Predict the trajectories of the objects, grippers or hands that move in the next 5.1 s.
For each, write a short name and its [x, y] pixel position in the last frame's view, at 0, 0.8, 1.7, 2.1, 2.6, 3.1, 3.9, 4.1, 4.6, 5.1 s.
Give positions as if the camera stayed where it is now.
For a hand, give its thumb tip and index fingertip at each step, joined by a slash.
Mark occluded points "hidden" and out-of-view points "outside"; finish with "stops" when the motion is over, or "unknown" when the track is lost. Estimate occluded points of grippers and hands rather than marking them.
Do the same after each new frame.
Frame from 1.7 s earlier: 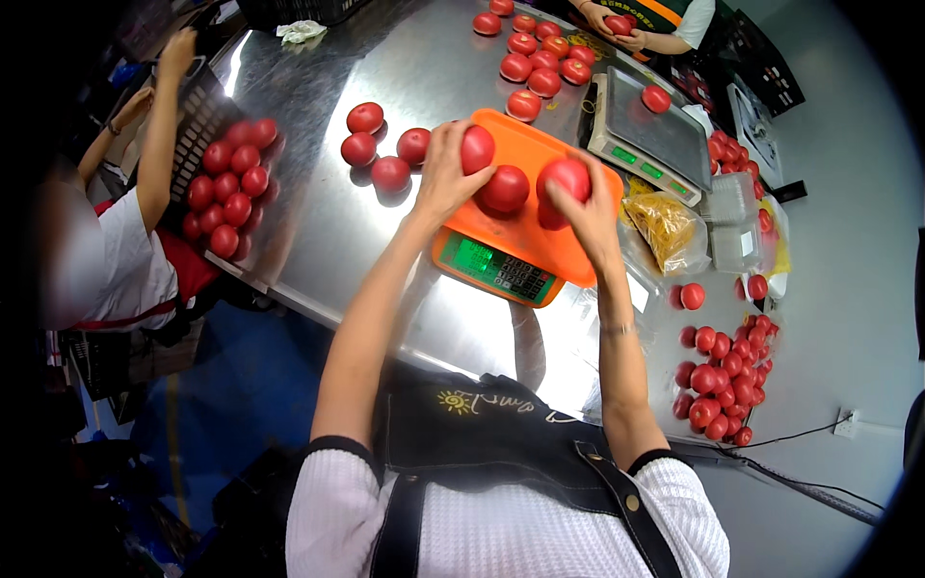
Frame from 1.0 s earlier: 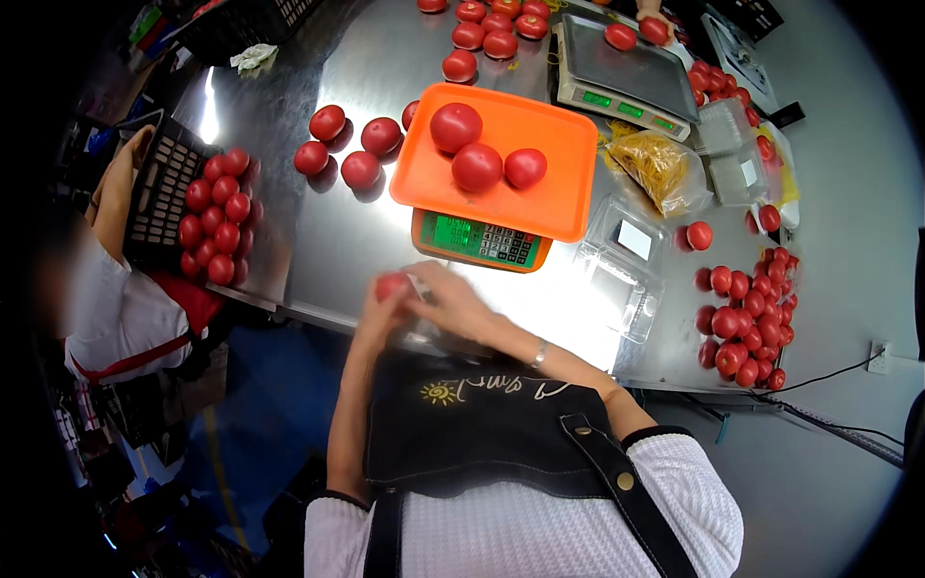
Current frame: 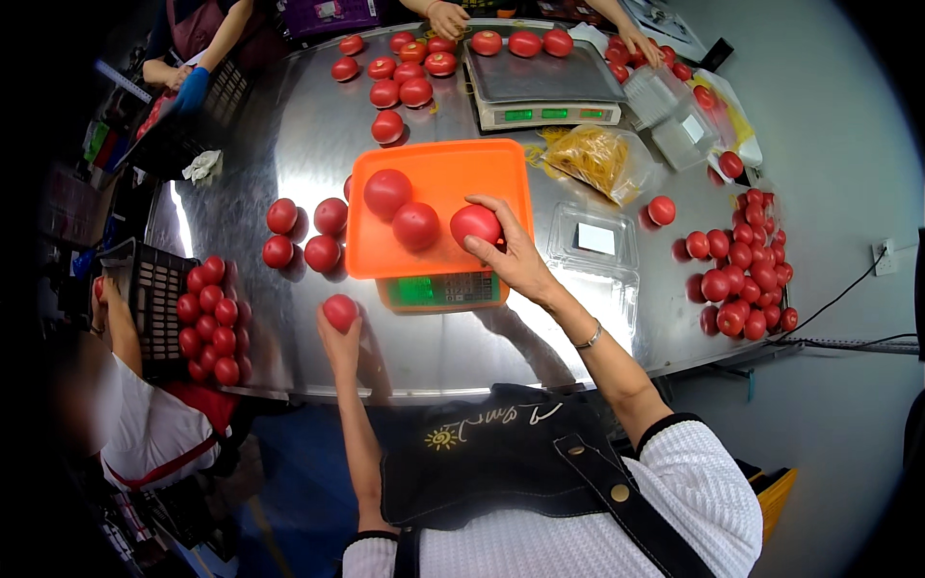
red tomato: [416, 225] [416, 225] [416, 225] [416, 225] [422, 195] [441, 190] [442, 201] [431, 196] [426, 183] [424, 183]
red tomato: [476, 225] [482, 240] [724, 229] hidden hidden hidden hidden hidden hidden hidden
red tomato: [340, 311] [339, 312] [349, 303] [341, 310] [345, 291] stops
red tomato: hidden hidden hidden [164, 232] [164, 232] [164, 232] [215, 151] [222, 166] [352, 188] [379, 219]
left hand: [357, 318]/[321, 302] [358, 318]/[320, 303] [378, 301]/[341, 287] [365, 310]/[328, 301] [370, 300]/[336, 277] [285, 226]/[268, 219] [231, 163]/[222, 154] [222, 172]/[225, 173] [371, 204]/[386, 185] [327, 268]/[315, 252]
right hand: [466, 243]/[471, 201] [470, 263]/[480, 213] [742, 228]/[736, 222] [534, 200]/[532, 162] [412, 205]/[414, 156] [436, 207]/[446, 160] [439, 229]/[448, 181] [427, 222]/[439, 177] [426, 212]/[440, 167] [545, 265]/[548, 245]

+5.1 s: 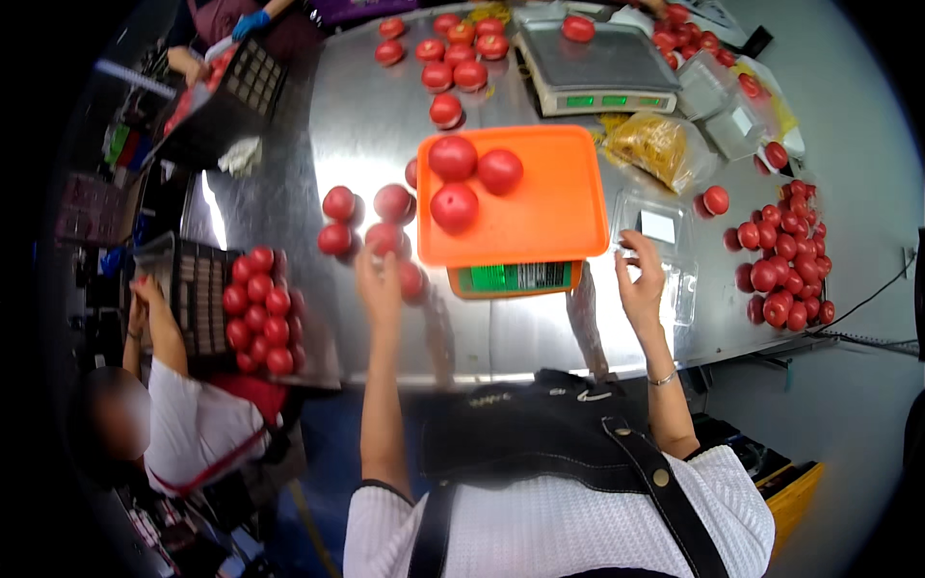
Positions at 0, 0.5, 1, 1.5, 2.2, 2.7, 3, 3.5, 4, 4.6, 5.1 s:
red tomato: [452, 158] [452, 158] [447, 155] [500, 104] [492, 113] stops
red tomato: [454, 207] [454, 207] [454, 207] [454, 207] [454, 207] [454, 207] [454, 207] [454, 207] [454, 207] [503, 213] [651, 307]
red tomato: hidden hidden [313, 253] [313, 253] [291, 156] [309, 135] [387, 139] [377, 141] stops
red tomato: [335, 240] [335, 240] [335, 240] [335, 240] [335, 240] [342, 229] [362, 246] [509, 221] [517, 220] [615, 242] [673, 311]
left hand: [395, 254]/[381, 238] [429, 274]/[384, 254] [426, 280]/[384, 262] [321, 242]/[292, 250] [310, 159]/[289, 146] [324, 139]/[308, 136] [384, 129]/[387, 136] [352, 165]/[342, 157] [347, 266]/[322, 253] [526, 227]/[498, 187] [645, 323]/[651, 288]
right hand: [618, 254]/[622, 234] [587, 233]/[587, 212] [446, 172]/[444, 135] [494, 111]/[502, 89] [359, 283]/[347, 251] [341, 245]/[338, 216] [355, 264]/[365, 220] [512, 242]/[522, 193] [596, 239]/[611, 205] [605, 251]/[606, 214] [667, 330]/[668, 293]

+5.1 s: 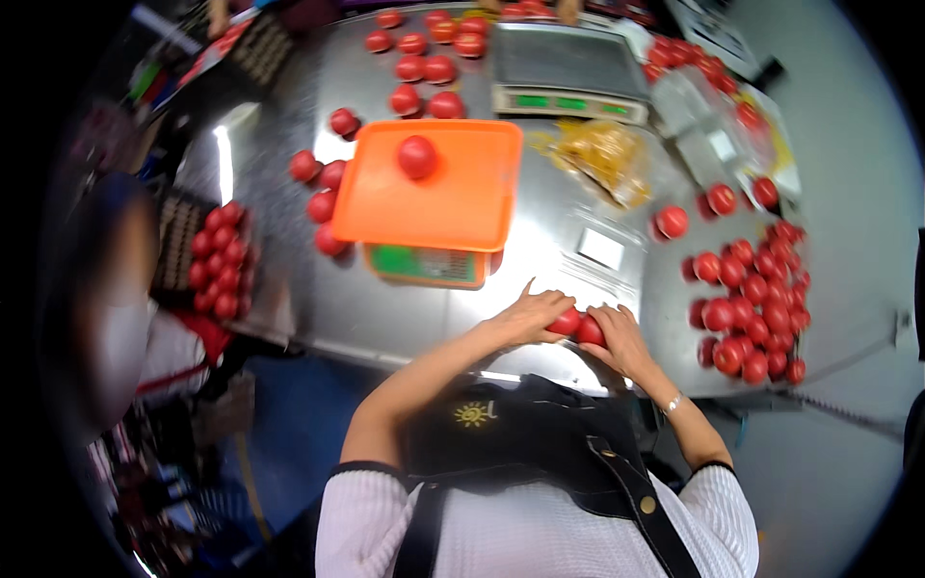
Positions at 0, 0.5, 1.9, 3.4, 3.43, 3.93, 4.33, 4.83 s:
red tomato: [590, 329] [592, 331] [614, 321] stops
clear plastic clamshell box with label: [593, 286] [593, 286] [581, 287] [564, 315] [565, 316] [574, 302] stops
yellow rubber band: hidden hidden hidden hidden hidden [638, 181] [639, 215] [624, 287]
left hand: [559, 338]/[572, 301] [583, 330]/[593, 314] [556, 346]/[549, 299] [509, 339]/[511, 327] [511, 338]/[513, 327] [551, 369]/[549, 369] [567, 254]/[562, 233] [548, 278]/[536, 257]
right hand: [583, 349]/[590, 310] [592, 343]/[586, 283] [632, 265]/[632, 251] [629, 175]/[634, 177] [630, 174]/[635, 176] [642, 174]/[643, 169] [642, 215]/[638, 219] [645, 283]/[640, 271]

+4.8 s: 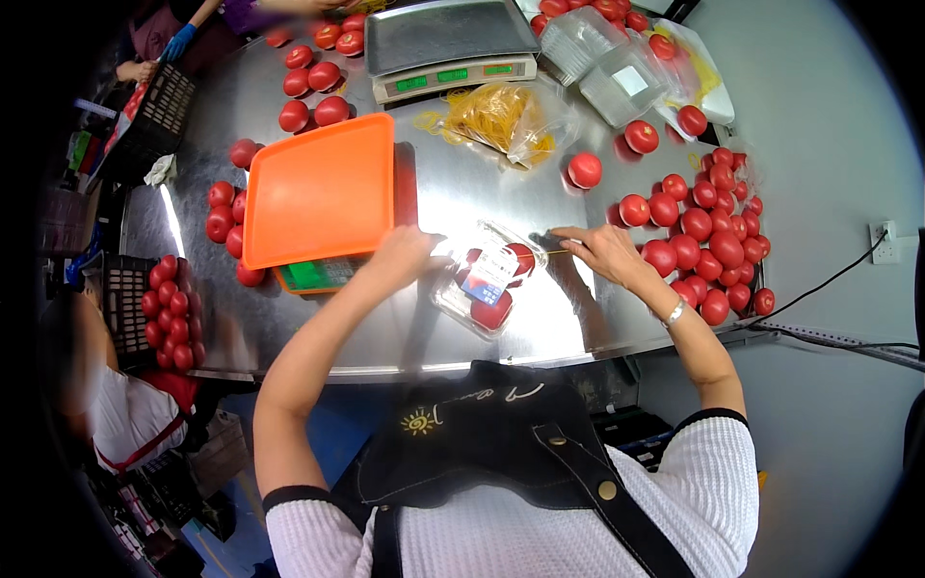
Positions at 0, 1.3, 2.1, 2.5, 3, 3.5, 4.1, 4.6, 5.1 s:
clear plastic clamshell box with label: [488, 279] [336, 406] outside hidden hidden hidden hidden hidden hidden
clear plastic clamshell box with label: [623, 87] [623, 87] [623, 87] [623, 87] [623, 87] [628, 71] [620, 84] [506, 176] [468, 289]
left hand: [455, 261]/[441, 241] [301, 375]/[309, 339] outside outside outside [383, 321]/[383, 322] [379, 332]/[377, 335] [260, 272]/[255, 271] [280, 209]/[264, 184]
right hand: [564, 244]/[558, 232] [363, 439]/[322, 385] [385, 396]/[382, 392] [381, 419]/[379, 414] [378, 403]/[375, 398] [610, 74]/[609, 65] [611, 47]/[614, 54] [578, 232]/[565, 225] [345, 115]/[337, 83]

